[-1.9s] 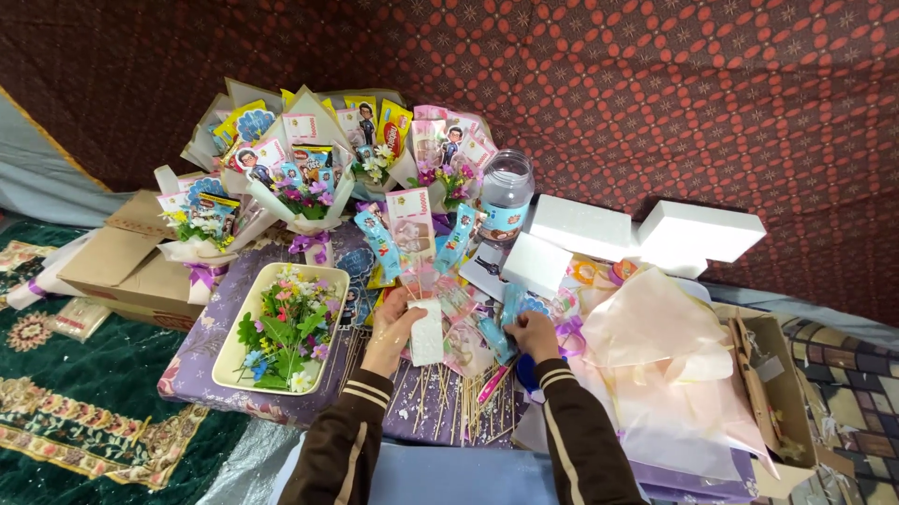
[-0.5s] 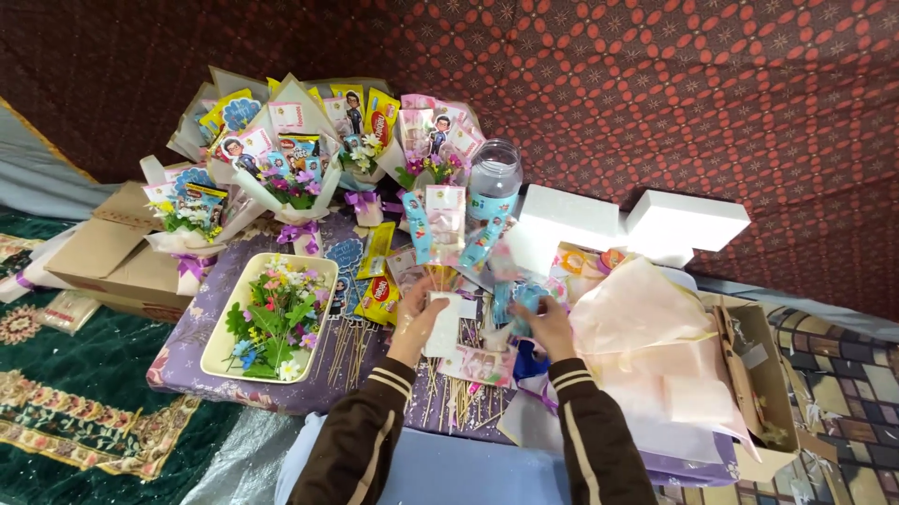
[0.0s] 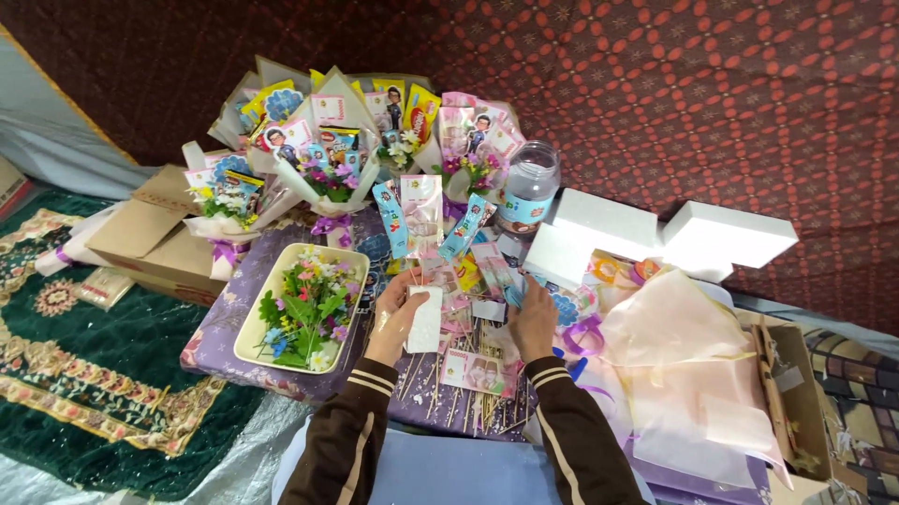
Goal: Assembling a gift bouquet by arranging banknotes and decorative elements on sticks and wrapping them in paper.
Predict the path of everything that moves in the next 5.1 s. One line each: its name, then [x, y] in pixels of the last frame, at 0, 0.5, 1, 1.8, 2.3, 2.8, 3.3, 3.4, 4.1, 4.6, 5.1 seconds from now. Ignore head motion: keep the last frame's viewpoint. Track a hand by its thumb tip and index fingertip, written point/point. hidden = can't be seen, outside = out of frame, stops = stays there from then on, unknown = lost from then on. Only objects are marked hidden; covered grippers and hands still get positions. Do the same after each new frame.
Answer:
white foam block with banknote and blue snacks on sticks: [424, 288] [422, 288] [418, 283] [451, 296] [483, 298] [507, 330] [499, 334] [496, 326] [494, 312] stops
blue Happy Teacher's Day topper: [560, 307] [560, 307] [560, 307] [559, 306] [616, 259] [614, 253] [623, 246] [628, 244] [567, 241] [549, 229] [554, 227]
pink banknote on a stick: [475, 372] [475, 372] [475, 372] [475, 372] [558, 373] hidden hidden hidden hidden hidden hidden
left hand: [429, 292]/[423, 268] [428, 292]/[421, 269] [419, 291]/[417, 268] [454, 305]/[452, 281] [487, 312]/[483, 285] [499, 340]/[512, 310] [492, 341]/[509, 315] [495, 341]/[503, 308] [499, 332]/[494, 298] [505, 335]/[499, 299] [510, 339]/[506, 301]
right hand: [514, 308]/[527, 277] [465, 339]/[469, 322] [494, 311]/[496, 318] [535, 336]/[549, 336] [576, 305]/[583, 303] [564, 304]/[561, 287] [571, 295]/[567, 280] [559, 293]/[565, 277] [521, 310]/[519, 300] [513, 306]/[516, 302] [516, 299]/[516, 298]

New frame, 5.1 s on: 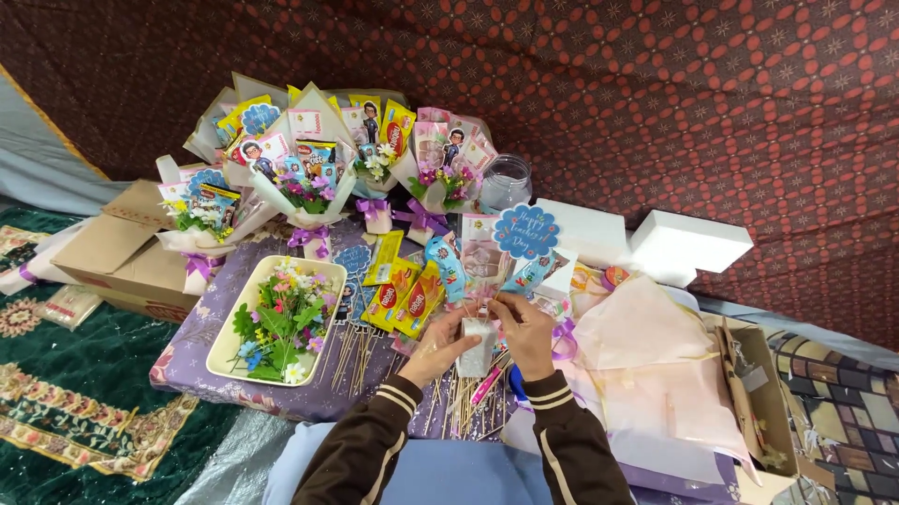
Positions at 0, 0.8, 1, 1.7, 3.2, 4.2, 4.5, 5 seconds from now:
blue Happy Teacher's Day topper: [525, 231] [515, 227] [510, 228] [526, 232] [500, 230] [493, 232] [489, 232] [531, 231]
left hand: [487, 342]/[482, 306] [486, 342]/[481, 314] [485, 341]/[481, 313] [485, 342]/[480, 310] [487, 344]/[489, 316] [491, 343]/[493, 322] [491, 343]/[492, 321] [489, 339]/[485, 310]

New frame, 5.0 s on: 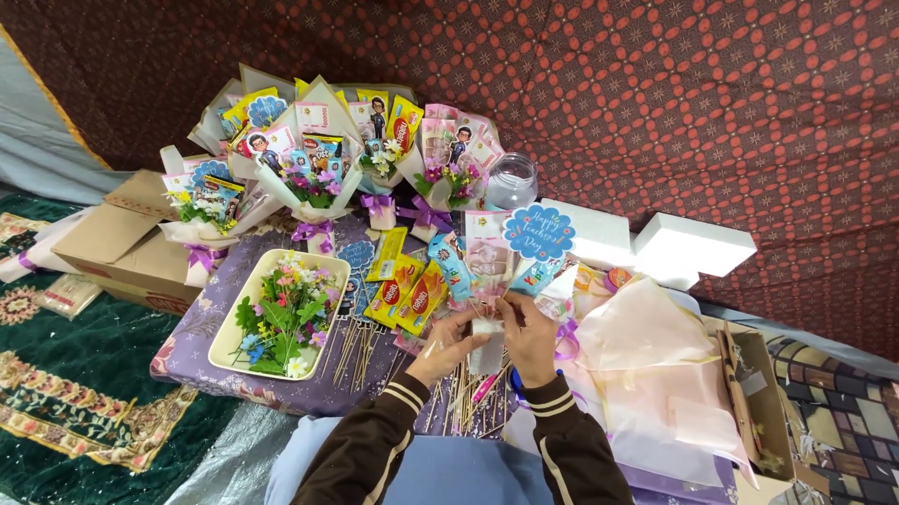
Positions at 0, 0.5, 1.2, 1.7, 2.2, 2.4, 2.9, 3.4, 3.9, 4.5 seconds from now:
blue Happy Teacher's Day topper: [538, 231] [533, 237] [591, 217] [567, 222] [566, 221] [572, 221] [551, 223] [593, 226] [577, 221] [553, 224]
right hand: [501, 301]/[501, 300] [501, 300]/[502, 301] [541, 295]/[540, 295] [526, 304]/[527, 301] [519, 312]/[522, 300] [522, 313]/[525, 301] [512, 311]/[512, 300] [524, 308]/[524, 301] [523, 308]/[525, 300] [514, 312]/[513, 304]

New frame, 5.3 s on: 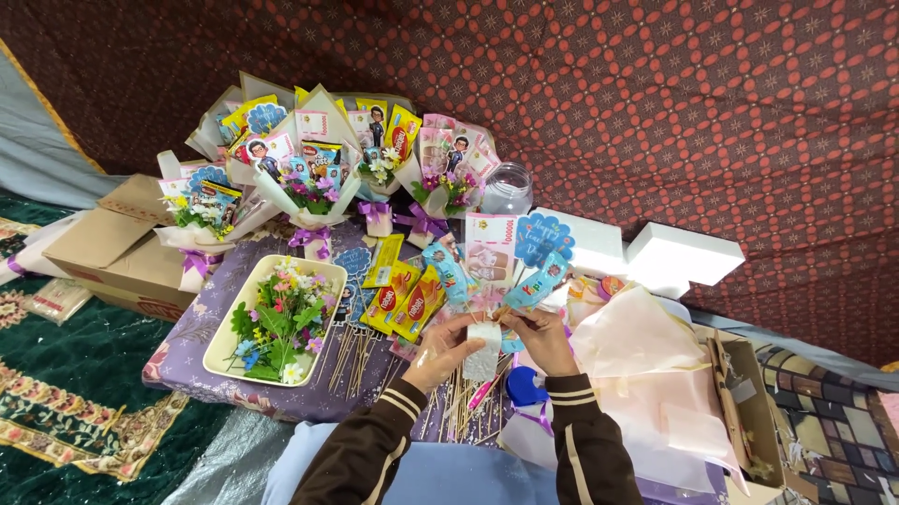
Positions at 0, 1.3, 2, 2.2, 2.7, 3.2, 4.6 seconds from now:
white foam block with banknote and blue snacks on sticks: [483, 320] [476, 299] [475, 295] [470, 297] [454, 293] [425, 285] [400, 273]
blue Happy Teacher's Day topper: [542, 238] [528, 210] [520, 202] [513, 205] [493, 198] [449, 184] [426, 177]
blue snack packet on a stick: hidden hidden [535, 340] [526, 343] [558, 314] stops
left hand: [488, 346]/[485, 322] [483, 331]/[473, 301] [485, 320]/[472, 291] [479, 323]/[465, 293] [465, 320]/[452, 296] [438, 307]/[420, 283] [416, 294]/[396, 275]
right hand: [506, 320]/[503, 312] [519, 329]/[518, 301] [516, 343]/[525, 348] [517, 345]/[522, 348] [541, 324]/[539, 318] [525, 325]/[527, 322] [478, 303]/[476, 296]

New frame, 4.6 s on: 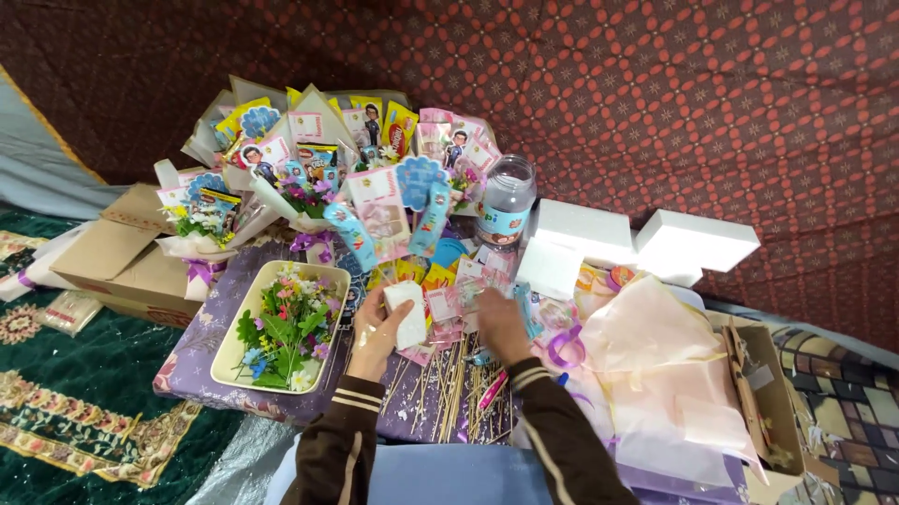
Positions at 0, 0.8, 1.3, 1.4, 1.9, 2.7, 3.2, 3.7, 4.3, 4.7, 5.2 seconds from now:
white foam block with banknote and blue snacks on sticks: [399, 282] [415, 287] [422, 291] [424, 293] [433, 297] [455, 317] [466, 326] [466, 323] [458, 326] stops
blue Happy Teacher's Day topper: [420, 182] [439, 187] [459, 194] [462, 195] [478, 204] [489, 226] [499, 235] [503, 235] [491, 236] stops
yellow Nabati wafer packet: hidden [461, 309] [460, 333] [459, 336] [445, 356] [445, 356] [445, 356] [445, 356] [445, 356] [445, 356] hidden
left hand: [416, 302]/[395, 284] [432, 304]/[409, 286] [438, 314]/[418, 289] [436, 316]/[419, 290] [446, 320]/[428, 294] [433, 298]/[425, 288] [449, 303]/[438, 293] [446, 297]/[443, 299] [446, 298]/[437, 298] [436, 297]/[430, 297] [367, 330]/[353, 311]
right hand: [481, 307]/[479, 300] [479, 326]/[485, 321] [449, 350]/[450, 332] [447, 347]/[451, 341] [444, 319]/[445, 293] [466, 340]/[467, 313] [475, 342]/[481, 319] [473, 343]/[480, 318] [468, 345]/[472, 318] [468, 345]/[473, 318] [463, 332]/[468, 316]

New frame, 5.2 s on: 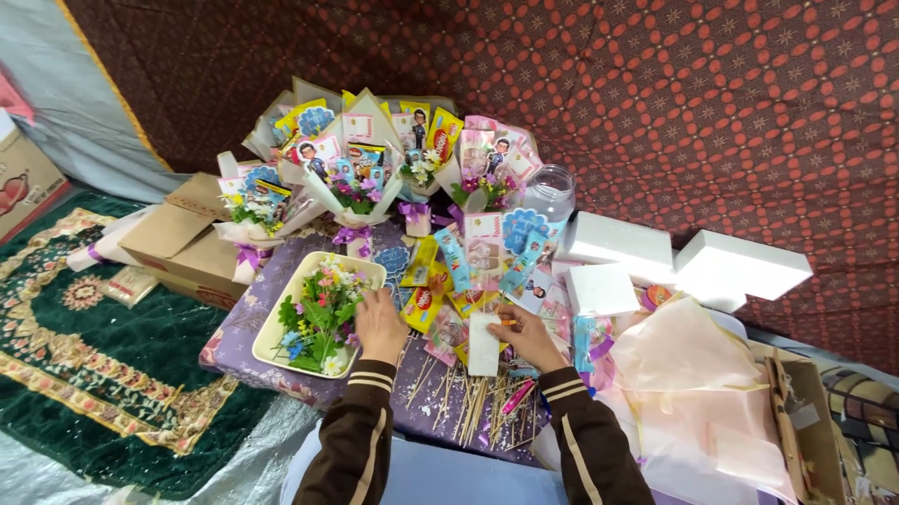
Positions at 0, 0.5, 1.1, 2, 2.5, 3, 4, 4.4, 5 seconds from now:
white foam block with banknote and blue snacks on sticks: [483, 316] [481, 315] [480, 342] [488, 358] [488, 357] [488, 358] [498, 323] stops
blue Happy Teacher's Day topper: [525, 231] [528, 233] [513, 259] [479, 259] [479, 259] [478, 260] [549, 239] [573, 244] [581, 249]
red and white artificial flower sprig: [326, 297] [347, 294] [422, 279] [494, 286] [491, 285] [499, 286] [562, 271] [545, 275] [547, 278]
left hand: [397, 315]/[386, 295] [378, 316]/[362, 297] [402, 300]/[397, 288] [473, 324]/[473, 322] [473, 326]/[470, 322] [480, 331]/[479, 328] [507, 347]/[493, 320] [507, 349]/[500, 315] [508, 352]/[501, 316]
right hand: [490, 326]/[497, 312] [486, 326]/[495, 312] [487, 343]/[496, 335] [480, 315]/[481, 320] [481, 316]/[485, 321] [478, 325]/[485, 327] [523, 306]/[524, 305] [512, 311]/[512, 310] [514, 311]/[511, 313]

